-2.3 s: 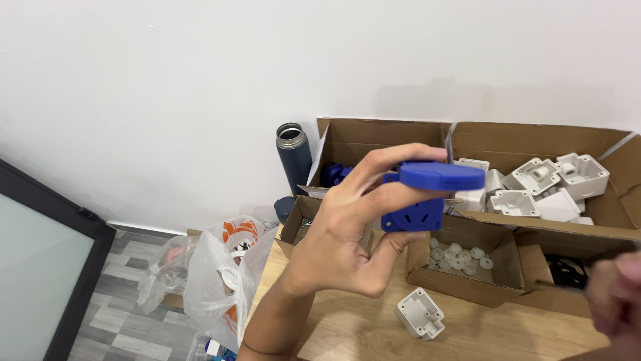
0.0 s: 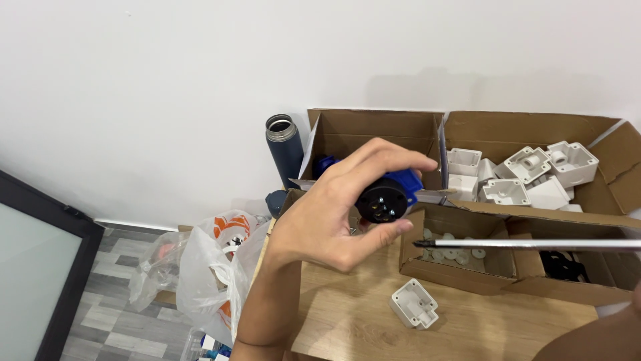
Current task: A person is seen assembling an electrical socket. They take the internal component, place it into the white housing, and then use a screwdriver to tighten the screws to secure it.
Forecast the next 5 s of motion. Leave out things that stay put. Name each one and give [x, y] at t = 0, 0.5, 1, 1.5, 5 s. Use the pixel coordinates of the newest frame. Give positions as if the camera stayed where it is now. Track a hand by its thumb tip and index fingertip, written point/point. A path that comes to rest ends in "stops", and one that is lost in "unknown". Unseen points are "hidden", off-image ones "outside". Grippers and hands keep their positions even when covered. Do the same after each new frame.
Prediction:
blue socket insert with flip lid: [389, 196] [401, 210] [404, 213] [411, 217] [408, 188]
left hand: [406, 222]/[429, 167] [415, 236]/[441, 188] [419, 243]/[448, 195] [427, 248]/[449, 202] [424, 211]/[439, 152]

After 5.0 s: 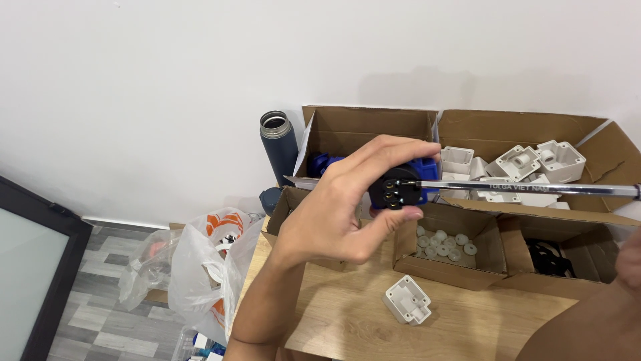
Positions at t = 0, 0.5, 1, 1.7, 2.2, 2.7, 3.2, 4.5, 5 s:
blue socket insert with flip lid: [403, 186] [405, 188] [401, 174] [433, 199] [391, 193] [364, 148] hidden hidden hidden
orange-handled screwdriver: hidden hidden hidden [499, 212] [447, 203] [479, 200] [558, 215] [420, 340] [424, 335]
empty white socket housing: [408, 300] [408, 300] [408, 300] [408, 300] [408, 300] [408, 300] [408, 300] [382, 320] [388, 317]
left hand: [418, 209]/[433, 151] [421, 210]/[436, 155] [431, 198]/[420, 144] [429, 230]/[430, 170] [387, 197]/[388, 165] [366, 180]/[365, 133] [425, 237]/[420, 207] [391, 352]/[378, 296] [386, 346]/[376, 284]

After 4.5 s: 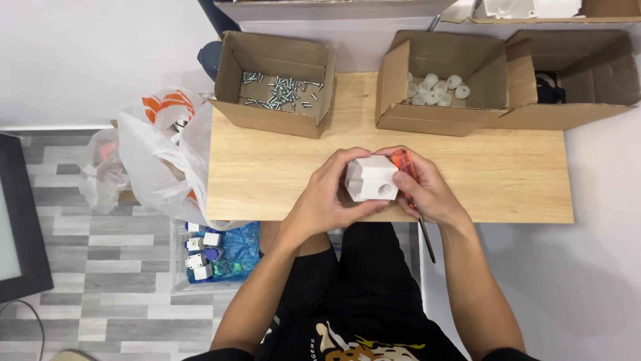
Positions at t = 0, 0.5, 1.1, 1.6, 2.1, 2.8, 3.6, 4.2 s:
orange-handled screwdriver: [412, 191] [416, 186] [415, 191] [409, 190] [417, 192] [421, 188] [427, 181] [438, 193]
empty white socket housing: [372, 178] [379, 174] [377, 178] [366, 170] [374, 173] [373, 172] [391, 159] outside
left hand: [386, 205]/[369, 153] [380, 200]/[366, 141] [371, 213]/[372, 140] [382, 196]/[366, 145] [372, 186]/[361, 144] [371, 196]/[371, 151] [396, 181]/[393, 135] outside
right hand: [396, 171]/[379, 153] [394, 187]/[393, 151] [383, 203]/[398, 153] [377, 202]/[383, 152] [382, 199]/[391, 152] [389, 188]/[397, 144] [406, 175]/[406, 145] [413, 175]/[403, 165]

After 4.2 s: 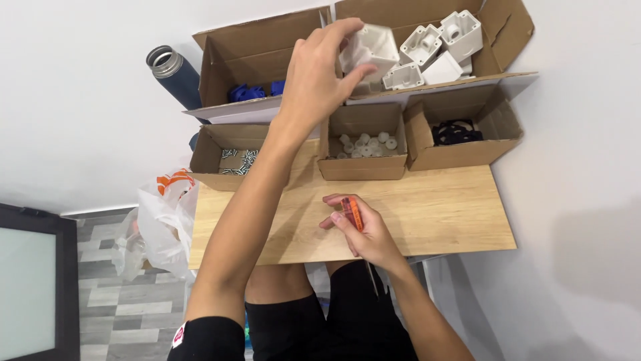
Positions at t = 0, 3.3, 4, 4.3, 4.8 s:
orange-handled screwdriver: [360, 229] hidden [403, 183] [430, 187] [334, 178]
assembled white and blue socket: hidden [244, 300] [223, 248] [335, 228] [346, 224]
translucent white cable gland cap: hidden hidden [221, 235] [340, 216] [353, 212]
left hand: [373, 72]/[359, 28] [246, 295]/[241, 292] [239, 258]/[210, 228] [348, 247]/[335, 204] [362, 248]/[349, 205]

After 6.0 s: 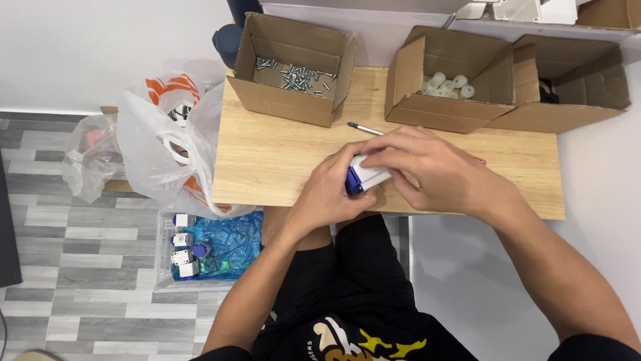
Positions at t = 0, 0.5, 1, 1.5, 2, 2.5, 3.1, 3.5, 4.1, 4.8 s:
translucent white cable gland cap: hidden [381, 163] hidden hidden hidden hidden hidden [450, 143] [467, 138] [485, 127]
right hand: [383, 169]/[370, 168] [378, 175]/[378, 166] [377, 170]/[376, 168] [379, 172]/[372, 173] [382, 175]/[370, 171] [384, 173]/[371, 172] [397, 165]/[376, 155] [446, 158]/[453, 136] [455, 152]/[471, 126] [477, 137]/[499, 116]

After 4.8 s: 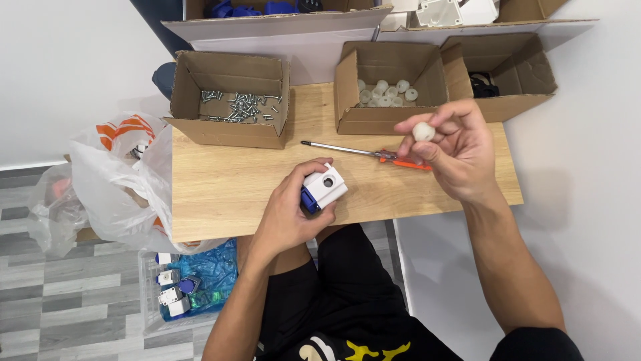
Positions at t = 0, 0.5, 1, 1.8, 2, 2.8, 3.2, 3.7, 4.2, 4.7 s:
orange-handled screwdriver: [374, 153] [374, 153] [374, 153] [373, 155] [384, 174] [388, 232] [388, 232] [387, 232] [391, 231] [393, 227]
assembled white and blue socket: [322, 190] [322, 189] [323, 188] [301, 183] stops
translucent white cable gland cap: [424, 131] [429, 111] [418, 77] hidden hidden hidden hidden hidden hidden hidden
left hand: [332, 209]/[325, 173] [332, 210]/[325, 174] [331, 208]/[325, 172] [332, 206]/[308, 157] [316, 205]/[306, 160] [313, 205]/[302, 167] stops
right hand: [418, 143]/[434, 120] [437, 113]/[422, 95] [420, 93]/[446, 46] [397, 169]/[395, 154] [406, 188]/[404, 173] [408, 251]/[412, 231] [414, 253]/[409, 231] [414, 254]/[405, 233] [415, 251]/[415, 226] [413, 247]/[424, 228]

